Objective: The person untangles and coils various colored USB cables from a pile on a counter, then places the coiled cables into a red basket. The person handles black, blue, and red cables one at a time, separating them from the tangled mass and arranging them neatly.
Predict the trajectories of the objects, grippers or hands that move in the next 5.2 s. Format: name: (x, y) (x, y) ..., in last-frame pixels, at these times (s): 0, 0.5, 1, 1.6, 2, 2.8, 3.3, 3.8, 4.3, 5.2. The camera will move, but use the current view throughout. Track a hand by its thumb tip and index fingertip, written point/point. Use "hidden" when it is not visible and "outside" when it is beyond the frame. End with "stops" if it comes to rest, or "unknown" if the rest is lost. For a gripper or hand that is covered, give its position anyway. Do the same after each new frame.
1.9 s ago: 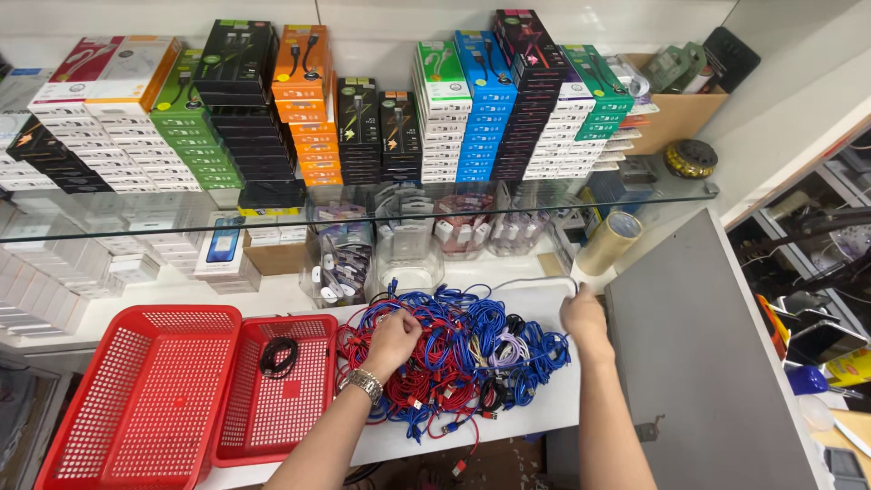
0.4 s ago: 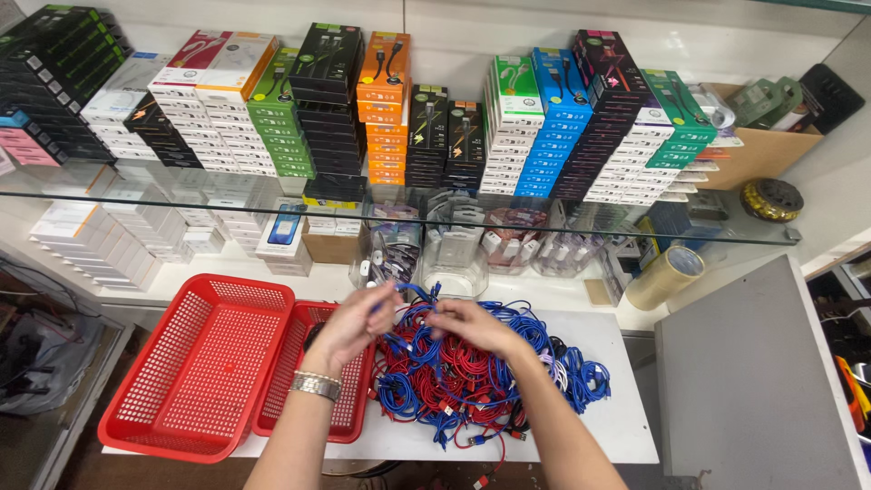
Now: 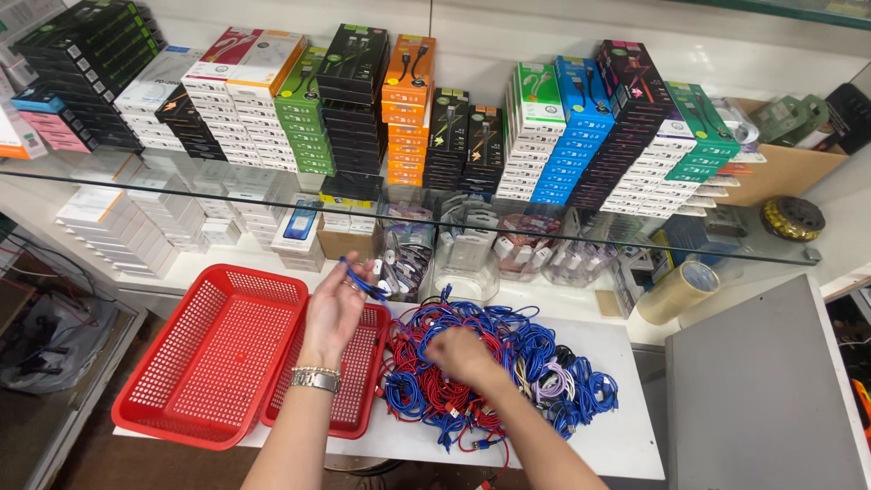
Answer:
blue USB cable: (365, 284) (415, 313) (376, 292) (348, 262) (376, 328) (357, 338) (331, 278) (375, 320) (389, 304) (371, 307)
left hand: (340, 264)/(355, 257) (404, 307)/(416, 332) (390, 298)/(390, 304) (357, 263)/(368, 261) (364, 315)/(362, 340) (362, 320)/(361, 343) (338, 266)/(345, 264) (360, 302)/(368, 317) (373, 307)/(378, 303) (357, 314)/(362, 311)
right hand: (427, 351)/(431, 357) (470, 271)/(466, 273) (424, 326)/(423, 332) (387, 352)/(381, 358) (472, 258)/(472, 256) (433, 268)/(432, 266) (355, 365)/(346, 362) (384, 309)/(371, 306) (415, 303)/(411, 291) (380, 303)/(378, 282)

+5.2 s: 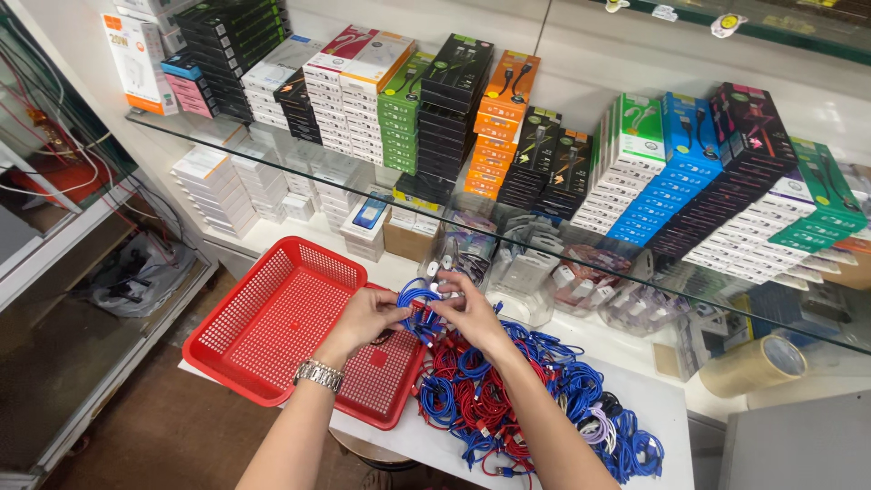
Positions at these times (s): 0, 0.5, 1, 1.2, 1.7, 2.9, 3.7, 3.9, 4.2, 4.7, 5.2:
blue USB cable: (422, 308) (400, 313) (389, 302) (386, 303) (393, 305) (379, 317) (372, 318) stops
left hand: (408, 311)/(412, 309) (390, 313)/(393, 310) (378, 298)/(380, 294) (378, 301)/(378, 294) (384, 303)/(382, 295) (371, 322)/(358, 310) (392, 310)/(394, 303) (433, 310)/(437, 300) (491, 330)/(494, 328) (530, 364)/(532, 364) (513, 363)/(510, 343)
right hand: (433, 307)/(435, 285) (413, 292)/(405, 275) (396, 304)/(396, 282) (388, 314)/(390, 293) (389, 313)/(395, 304) (390, 323)/(393, 323) (399, 313)/(414, 311) (434, 307)/(439, 305) (509, 332)/(514, 327) (546, 394)/(555, 403) (579, 381)/(577, 389)

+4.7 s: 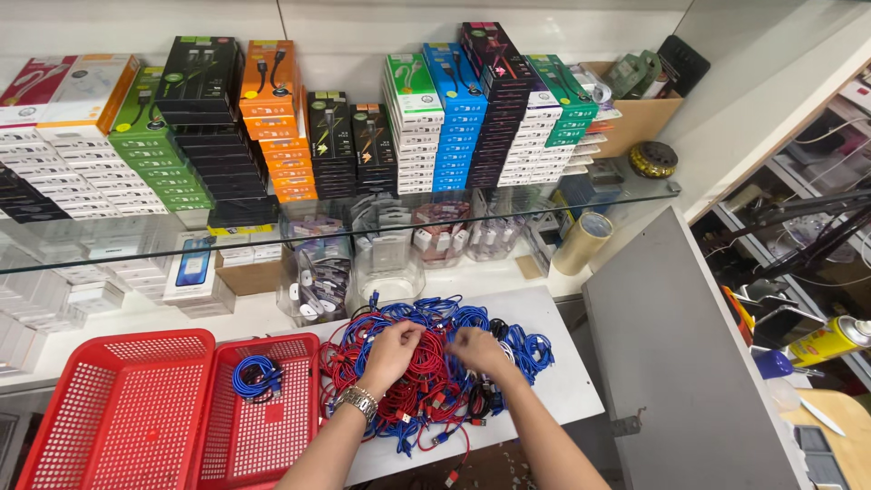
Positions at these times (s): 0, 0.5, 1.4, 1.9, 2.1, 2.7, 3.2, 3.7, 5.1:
blue USB cable: hidden (451, 315) (411, 298) (377, 296) (354, 291) (317, 311) (310, 301) (313, 307) (382, 327)
left hand: (418, 332)/(421, 330) (405, 339)/(394, 323) (401, 295)/(402, 315) (321, 305)/(339, 308) (297, 308)/(307, 297) (290, 309)/(307, 326) (285, 312)/(287, 317) (303, 309)/(316, 301) (364, 311)/(367, 307)
right hand: (445, 348)/(457, 350) (462, 323)/(464, 329) (437, 346)/(442, 344) (471, 280)/(462, 286) (451, 273)/(442, 281) (338, 314)/(341, 312) (386, 249)/(368, 249) (328, 318)/(332, 308) (365, 291)/(369, 287)

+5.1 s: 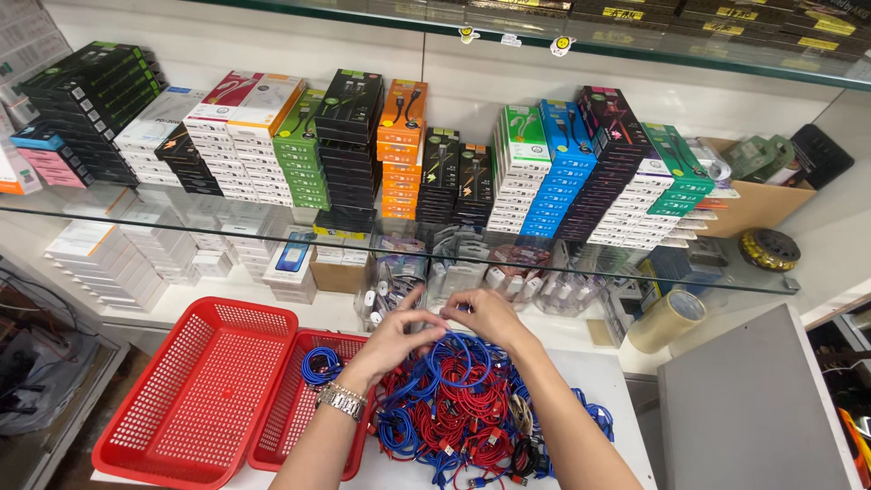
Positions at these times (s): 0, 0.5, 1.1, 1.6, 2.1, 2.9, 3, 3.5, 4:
blue USB cable: (452, 351) (422, 294) (469, 326) (424, 312) (454, 305) (471, 334) (453, 328) (432, 315) (433, 338)
left hand: (439, 332)/(442, 328) (348, 284)/(353, 284) (469, 327)/(469, 300) (402, 289)/(407, 284) (446, 313)/(443, 294) (465, 320)/(468, 320) (452, 306)/(457, 305) (423, 317)/(430, 319) (427, 330)/(434, 336)
right hand: (444, 313)/(447, 311) (509, 320)/(508, 318) (491, 315)/(497, 316) (457, 343)/(459, 353) (485, 316)/(474, 316) (486, 306)/(467, 314) (485, 315)/(470, 330) (565, 315)/(568, 307) (503, 317)/(494, 316)

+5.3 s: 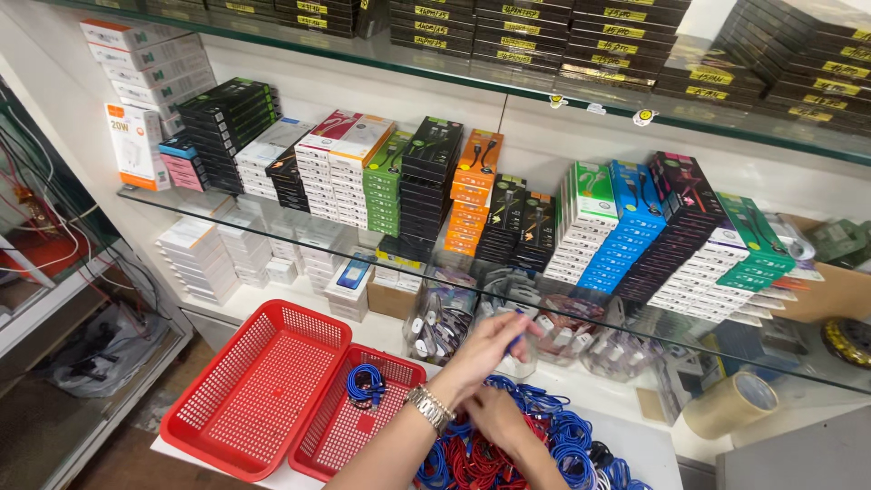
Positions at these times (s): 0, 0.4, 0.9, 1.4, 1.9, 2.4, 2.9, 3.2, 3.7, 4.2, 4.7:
blue USB cable: (513, 344) (496, 357) (495, 330) (502, 391) (475, 336) (505, 345) (457, 300) (480, 364) (484, 301) (491, 392) (467, 338)
left hand: (524, 320)/(539, 336) (497, 354)/(495, 369) (495, 315)/(509, 319) (502, 365)/(504, 385) (490, 354)/(487, 347) (505, 328)/(518, 331) (471, 317)/(466, 309) (481, 378)/(469, 384) (498, 309)/(496, 306) (497, 371)/(495, 388) (484, 342)/(479, 335)
right hand: (465, 400)/(468, 411) (539, 363)/(531, 368) (486, 385)/(473, 392) (539, 370)/(532, 369) (513, 397)/(504, 399) (512, 382)/(508, 380) (548, 370)/(541, 375) (576, 357)/(577, 356) (475, 397)/(469, 409) (537, 378)/(529, 377) (466, 390)/(466, 381)

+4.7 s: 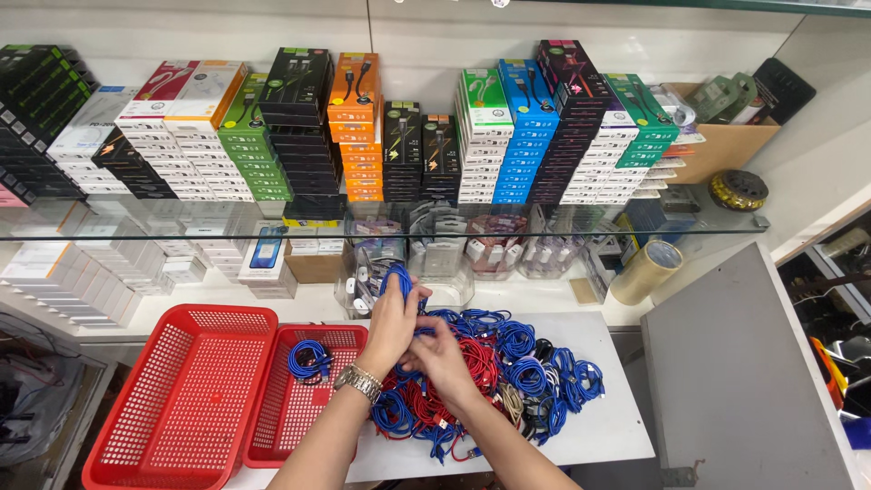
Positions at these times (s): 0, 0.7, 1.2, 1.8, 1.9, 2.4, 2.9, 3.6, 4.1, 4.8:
blue USB cable: (400, 286) (441, 325) (454, 309) (439, 306) (437, 306) (368, 337) (338, 359) stops
left hand: (416, 286)/(410, 279) (444, 296)/(450, 309) (444, 308)/(449, 300) (438, 301)/(431, 285) (427, 302)/(422, 288) (349, 340)/(350, 331) (327, 367)/(326, 354) (337, 351)/(336, 338) (434, 329)/(439, 325) (313, 373)/(309, 363)
right hand: (413, 335)/(412, 327) (451, 301)/(441, 304) (458, 296)/(457, 295) (453, 305)/(450, 297) (451, 305)/(447, 298) (388, 334)/(382, 325) (357, 352)/(357, 342) (355, 342)/(357, 333) (476, 337)/(473, 329) (364, 356)/(355, 351)

